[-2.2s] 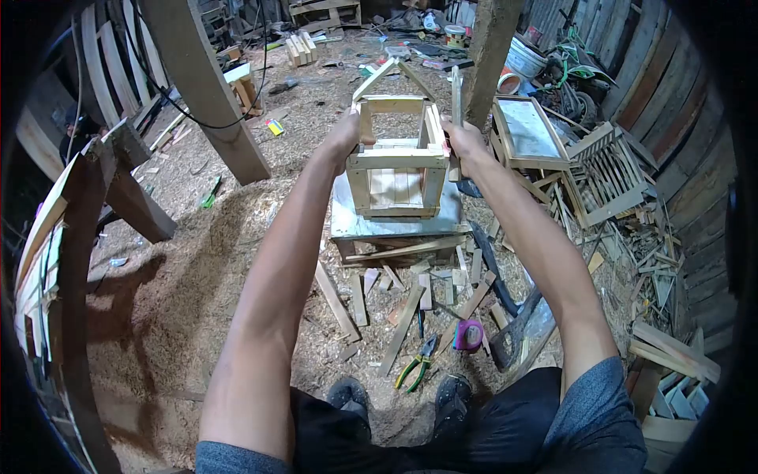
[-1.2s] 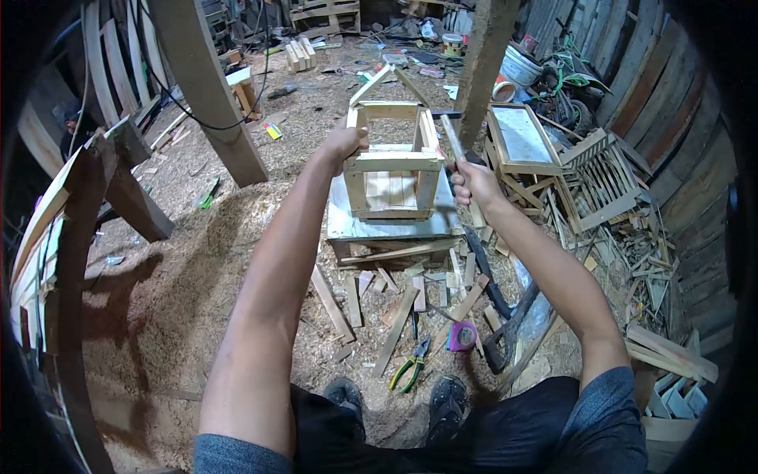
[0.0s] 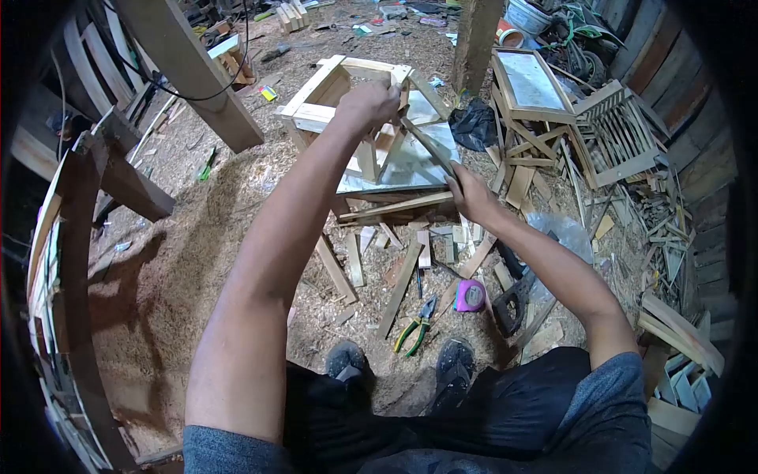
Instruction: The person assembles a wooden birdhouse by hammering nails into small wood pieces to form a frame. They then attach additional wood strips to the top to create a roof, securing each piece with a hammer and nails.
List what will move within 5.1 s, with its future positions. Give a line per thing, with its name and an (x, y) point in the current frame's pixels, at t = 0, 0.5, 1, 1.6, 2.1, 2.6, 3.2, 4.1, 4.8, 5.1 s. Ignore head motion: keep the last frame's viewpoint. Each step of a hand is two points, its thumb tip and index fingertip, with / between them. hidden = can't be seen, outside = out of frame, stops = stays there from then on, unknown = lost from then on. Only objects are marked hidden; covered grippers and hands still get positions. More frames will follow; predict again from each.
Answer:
wooden birdhouse frame: (359, 116) (359, 117) (360, 118) (362, 119) (364, 120) (347, 113) (387, 106) (385, 110) (382, 78) (379, 75)
hammer with wooden handle: (429, 147) (425, 149) (416, 147) (419, 149) (419, 144) (446, 210) (466, 243) (457, 147) (466, 86) (462, 83)
left hand: (396, 88)/(384, 87) (399, 87)/(385, 88) (402, 85)/(386, 88) (398, 101)/(369, 111) (404, 106)/(375, 113) (338, 106)/(334, 95) (373, 114)/(384, 82) (399, 150)/(400, 134) (396, 119)/(398, 114) (391, 108)/(390, 108)
right hand: (450, 179)/(449, 163) (445, 170)/(440, 169) (437, 174)/(429, 155) (444, 178)/(437, 162) (438, 170)/(418, 140) (475, 254)/(477, 246) (463, 265)/(466, 271) (445, 150)/(445, 152) (450, 106)/(441, 99) (444, 98)/(434, 92)

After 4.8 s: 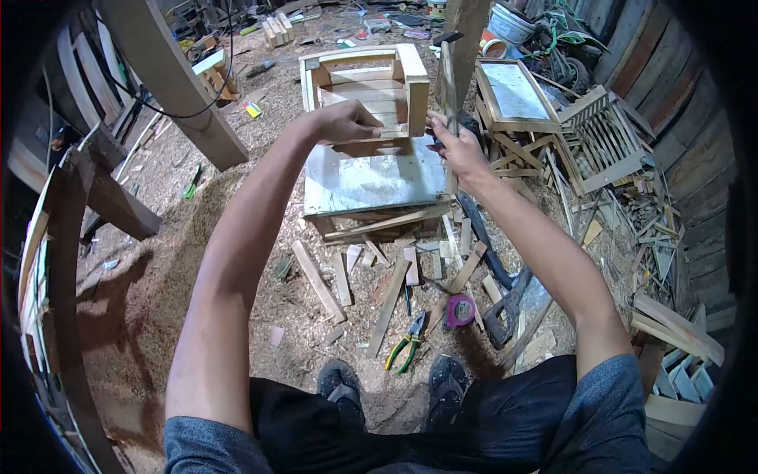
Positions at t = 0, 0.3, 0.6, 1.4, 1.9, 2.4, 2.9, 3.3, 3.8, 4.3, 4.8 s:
wooden birdhouse frame: (365, 95) (362, 91) (365, 113) (365, 107) (367, 107) (365, 108) (366, 110) (367, 109) (365, 106) (360, 106) (357, 106)
hammer with wooden handle: (450, 101) (446, 98) (455, 78) (450, 27) (456, 31) (458, 39) (459, 56) (462, 63) (452, 67) (433, 70) (453, 57)
left hand: (380, 137)/(381, 131) (374, 126)/(374, 125) (382, 105)/(372, 114) (403, 43)/(394, 31) (408, 45)/(395, 34) (405, 45)/(395, 34) (409, 52)/(392, 31) (431, 73)/(396, 35) (426, 75)/(393, 35) (423, 73)/(396, 36) (368, 39)/(371, 35)
right hand: (434, 122)/(425, 114) (428, 114)/(418, 107) (432, 94)/(424, 88) (416, 42)/(413, 38) (418, 44)/(417, 43) (426, 46)/(420, 45) (432, 64)/(423, 58) (433, 76)/(423, 71) (425, 85)/(415, 79) (413, 88)/(406, 83) (427, 73)/(422, 67)

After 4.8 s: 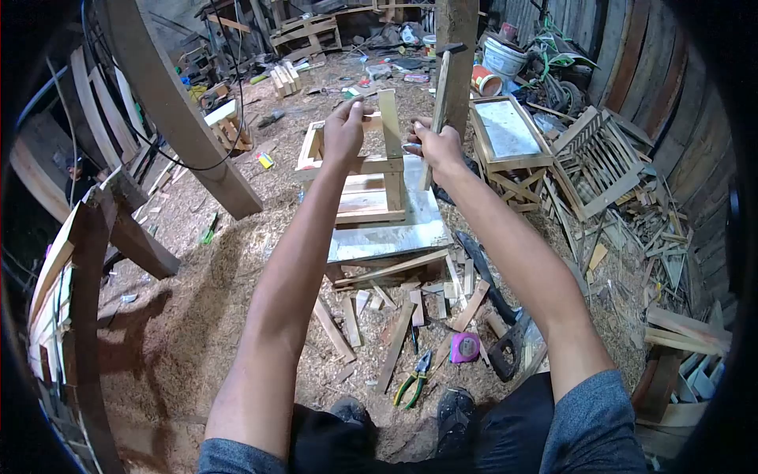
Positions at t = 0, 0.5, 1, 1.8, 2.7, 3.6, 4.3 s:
wooden birdhouse frame: (355, 164) (357, 164) (365, 153) (378, 155) stops
hammer with wooden handle: (438, 109) (437, 117) (413, 80) (383, 89) (389, 86) (397, 90) (435, 89)
left hand: (360, 101)/(363, 96) (409, 141)/(390, 107) (361, 147)/(359, 103) (377, 129)/(362, 110) (387, 127)/(362, 116) (359, 114)/(357, 98) (308, 102)/(327, 98)
right hand: (416, 127)/(411, 122) (418, 131)/(415, 127) (404, 110)/(405, 93) (381, 121)/(384, 120) (383, 119)/(385, 117) (394, 119)/(397, 120) (421, 116)/(416, 101)

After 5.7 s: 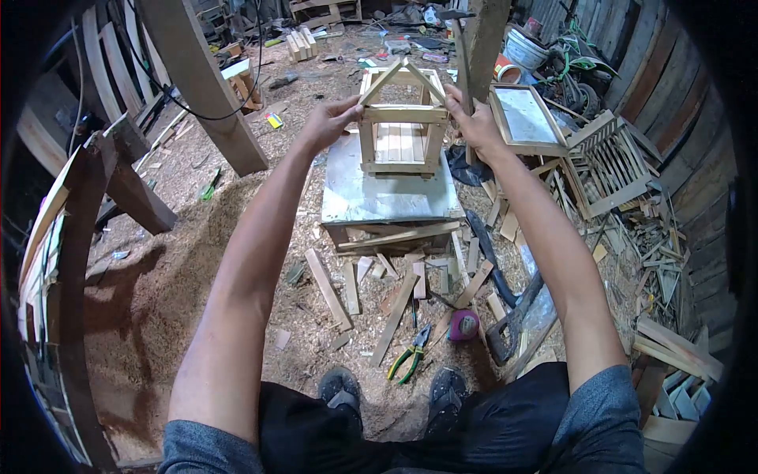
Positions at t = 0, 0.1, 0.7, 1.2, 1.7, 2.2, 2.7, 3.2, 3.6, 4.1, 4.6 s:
hammer with wooden handle: (463, 81) (455, 81) (455, 81) (425, 50) (429, 46) (414, 65) (449, 68) (455, 74) (474, 66) (466, 92) (475, 102)
left hand: (363, 106)/(363, 97) (362, 106)/(363, 96) (364, 105)/(366, 93) (401, 75)/(398, 60) (402, 75)/(399, 62) (392, 80)/(397, 64) (374, 84)/(377, 62) (378, 85)/(377, 68) (355, 64)/(354, 51) (373, 99)/(370, 104) (344, 91)/(360, 107)
right hand: (446, 101)/(445, 95) (439, 102)/(441, 95) (440, 101)/(442, 95) (417, 77)/(422, 72) (419, 75)/(417, 69) (423, 95)/(426, 79) (438, 92)/(456, 63) (442, 97)/(450, 73) (455, 81)/(461, 64) (453, 111)/(455, 104) (458, 117)/(457, 109)

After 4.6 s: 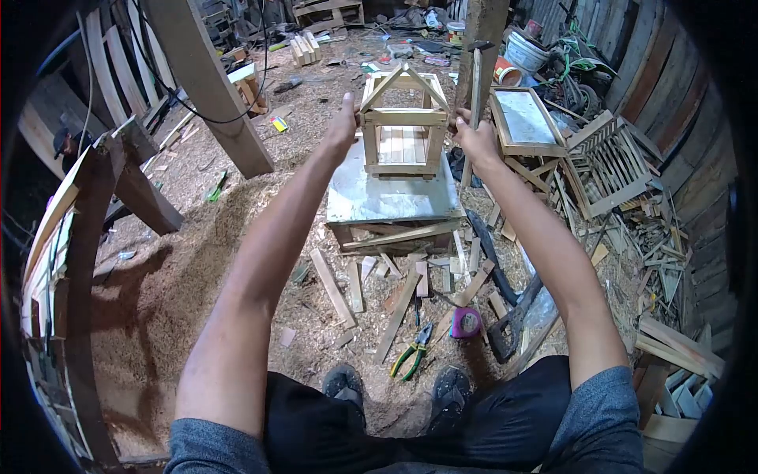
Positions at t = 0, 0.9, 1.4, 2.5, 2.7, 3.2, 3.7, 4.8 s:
hammer with wooden handle: (474, 104) (481, 149) (447, 232) (176, 368) (81, 413) hidden hidden hidden
left hand: (348, 95)/(364, 110) (358, 152)/(356, 150) (336, 269)/(325, 258) (116, 428)/(130, 413) unknown
right hand: (457, 119)/(457, 111) (457, 155)/(455, 157) (435, 264)/(436, 288) (157, 455)/(204, 466) unknown

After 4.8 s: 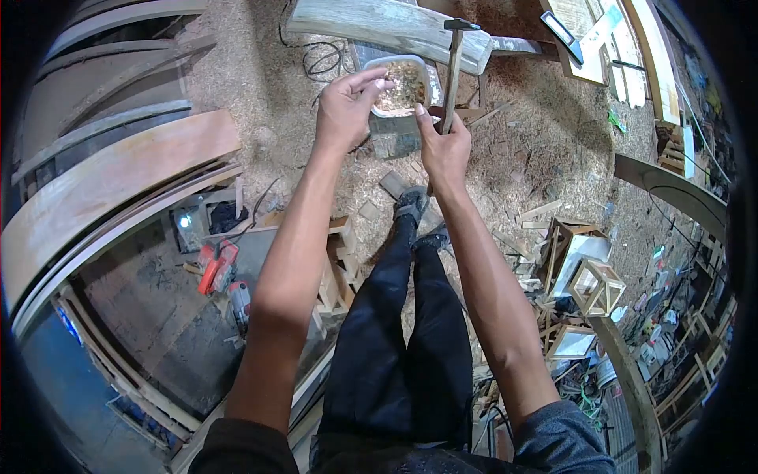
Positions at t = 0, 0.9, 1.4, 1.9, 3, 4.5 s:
hammer with wooden handle: (450, 88) (449, 84) (448, 82) (446, 81) (462, 77) (459, 56)
left hand: (384, 84)/(387, 76) (392, 87)/(390, 75) (391, 94)/(391, 79) (397, 84)/(397, 65) (394, 78)/(392, 73) (397, 75)/(391, 71)
right hand: (419, 110)/(424, 115) (419, 103)/(423, 110) (418, 105)/(425, 111) (415, 103)/(423, 110) (431, 95)/(434, 101) (427, 83)/(424, 75)

